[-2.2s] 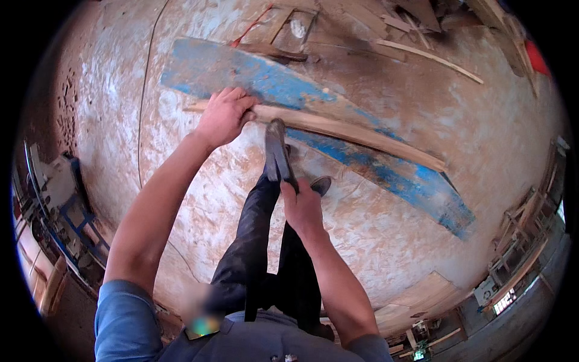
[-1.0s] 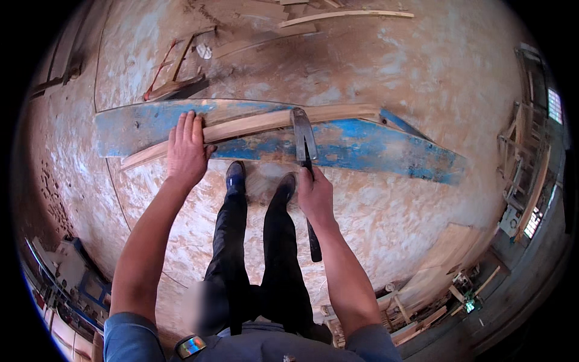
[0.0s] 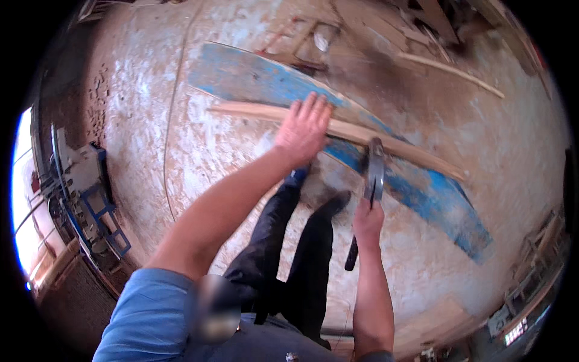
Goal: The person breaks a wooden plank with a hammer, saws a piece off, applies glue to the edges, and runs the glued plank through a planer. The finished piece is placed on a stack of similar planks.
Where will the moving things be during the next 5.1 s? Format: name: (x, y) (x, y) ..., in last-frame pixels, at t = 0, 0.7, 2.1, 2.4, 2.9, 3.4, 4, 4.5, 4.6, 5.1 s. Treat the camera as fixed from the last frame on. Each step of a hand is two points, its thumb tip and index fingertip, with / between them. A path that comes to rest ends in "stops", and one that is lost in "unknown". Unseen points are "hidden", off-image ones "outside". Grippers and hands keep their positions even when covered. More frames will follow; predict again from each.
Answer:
curved wooden plank: (344, 130) (334, 127) (346, 133) (345, 132) (335, 155) (321, 178) (298, 203) (321, 131) (329, 126) (332, 131)
claw hammer: (372, 186) (292, 156) (405, 209) (408, 213) (438, 225) (443, 212) (435, 243) (403, 271) (398, 270) (379, 199)
left hand: (328, 139)/(329, 105) (265, 116)/(257, 86) (300, 125)/(313, 110) (298, 123)/(312, 108) (268, 183)/(270, 164) (261, 235)/(259, 207) (262, 242)/(278, 237) (299, 153)/(294, 133) (311, 146)/(305, 128) (282, 168)/(271, 150)
right hand: (365, 199)/(363, 204) (291, 177)/(301, 179) (400, 213)/(393, 214) (405, 213)/(397, 216) (432, 230)/(439, 233) (441, 220)/(449, 220) (440, 228)/(437, 236) (397, 268)/(398, 270) (389, 269)/(391, 271) (371, 213)/(367, 216)

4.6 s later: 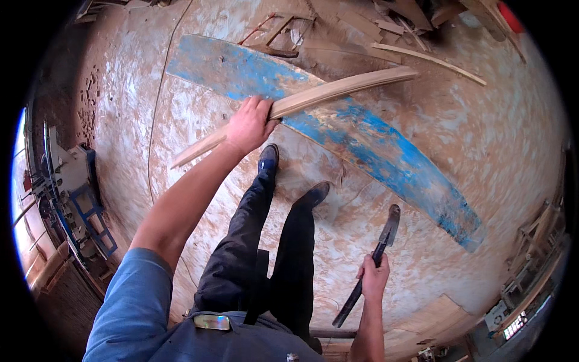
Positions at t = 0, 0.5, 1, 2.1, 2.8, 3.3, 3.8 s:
curved wooden plank: (294, 102) (299, 111) (301, 112) (300, 115) (302, 110) (311, 103) (311, 103)
claw hammer: (377, 255) (344, 170) (328, 153) (316, 172) (298, 180) (315, 165) (343, 135)
left hand: (276, 122)/(271, 105) (251, 148)/(240, 131) (252, 152)/(242, 141) (261, 152)/(250, 142) stops
right hand: (368, 254)/(370, 257) (339, 186)/(335, 190) (330, 166)/(327, 176) (312, 182)/(309, 187) (299, 193)/(302, 189) (306, 177)/(309, 181) (345, 142)/(345, 155)

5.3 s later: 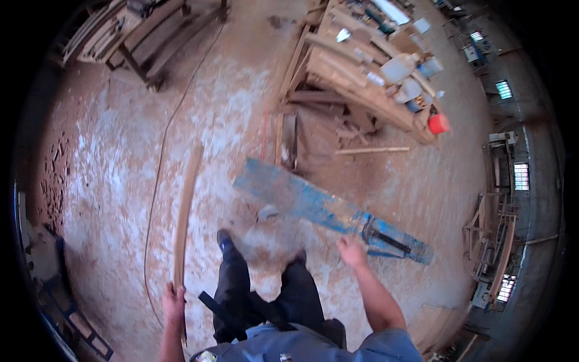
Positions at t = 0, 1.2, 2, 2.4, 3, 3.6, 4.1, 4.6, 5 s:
curved wooden plank: (181, 235) (219, 304) (197, 266) (230, 227) (248, 219) (270, 185) (292, 190) (301, 194) (303, 194)
wooden bow saw with red cord: (280, 140) (279, 140) (302, 128) (342, 144) (391, 204) (390, 215) (383, 213) (374, 211) (368, 209)
left hand: (182, 288)/(178, 286) (234, 349)/(232, 353) (222, 306)/(212, 307) (212, 291)/(200, 279) (201, 235)/(205, 219) (253, 175)/(259, 168) (316, 208)/(324, 198) (324, 213)/(322, 198) (323, 213)/(322, 198)
right hand: (339, 242)/(342, 240) (290, 175)/(287, 170) (311, 140)/(316, 139) (369, 182)/(371, 186) (404, 266)/(400, 267) (394, 281)/(384, 279) (387, 268)/(378, 267) (380, 259)/(371, 259) (377, 258)/(367, 257)

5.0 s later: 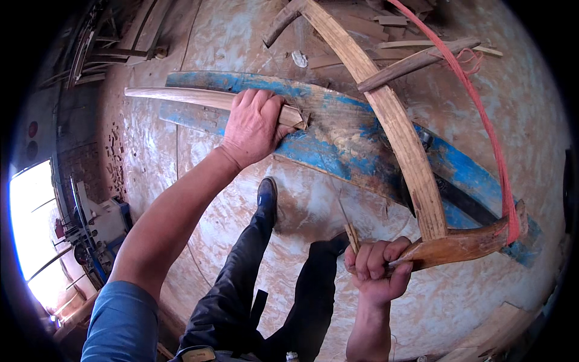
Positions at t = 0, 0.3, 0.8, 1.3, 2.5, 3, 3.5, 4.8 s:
curved wooden plank: (213, 99) (214, 99) (219, 99) (217, 99) (210, 100) (227, 118) (202, 107) (238, 156)
wooden bow saw with red cord: (387, 104) (384, 108) (382, 109) (378, 109) (474, 117) (487, 140) (469, 137) (422, 107)
left hand: (294, 129)/(282, 99) (295, 129)/(281, 98) (293, 129)/(277, 98) (288, 129)/(279, 99) (292, 134)/(284, 104) (210, 90)/(189, 99) (197, 133)/(188, 107) (303, 90)/(287, 82)
right hand: (413, 267)/(390, 256) (414, 269)/(391, 259) (408, 255)/(389, 254) (403, 253)/(389, 256) (458, 315)/(435, 300) (449, 360)/(433, 342) (434, 355)/(419, 334) (400, 291)/(372, 275)

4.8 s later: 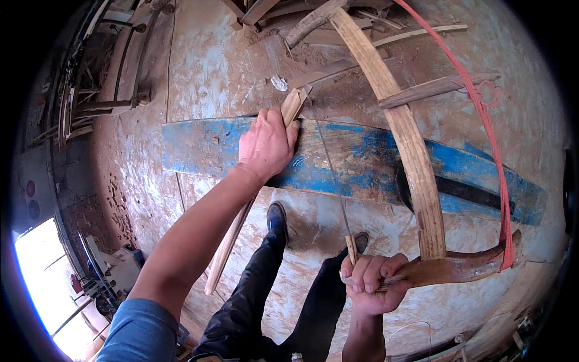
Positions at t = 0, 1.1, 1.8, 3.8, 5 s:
curved wooden plank: (249, 195) (251, 190) (251, 189) (165, 208) outside
wooden bow saw with red cord: (403, 122) (371, 130) (366, 136) (260, 76) hidden
left hand: (294, 123)/(277, 118) (290, 122)/(273, 115) (288, 124)/(271, 117) (173, 212)/(164, 198) outside
right hand: (413, 282)/(387, 274) (360, 264)/(350, 257) (356, 256)/(350, 261) (275, 101)/(313, 101) (258, 325)/(222, 310)

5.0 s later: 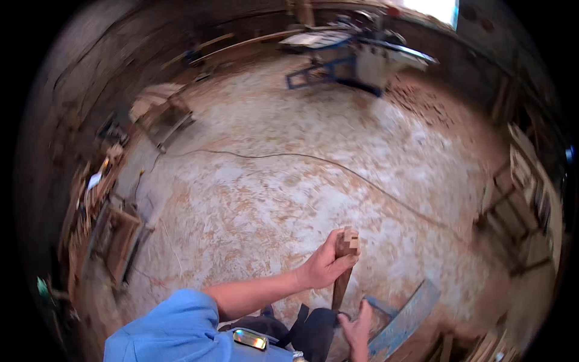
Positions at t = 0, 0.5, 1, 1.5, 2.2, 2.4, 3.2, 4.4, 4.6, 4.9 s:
curved wooden plank: (343, 276) (203, 268) (189, 253) (163, 236) (142, 195) (142, 178) (117, 121) (112, 164) (116, 159) (119, 154)
left hand: (351, 258)/(355, 236) (153, 245)/(159, 238) (147, 257)/(149, 248) (134, 247)/(139, 243) (113, 208)/(117, 205) (113, 189)/(115, 187) (132, 136)/(131, 136) (123, 140)/(129, 141) (125, 131)/(131, 131) (127, 127)/(133, 127)
right hand: (342, 315)/(363, 302) (254, 298)/(264, 283) (237, 259)/(240, 247) (199, 231)/(200, 222) (172, 189)/(176, 185) (171, 173)/(176, 169) (122, 128)/(125, 129) (113, 158)/(111, 159) (113, 167)/(112, 169) (106, 162)/(107, 165)

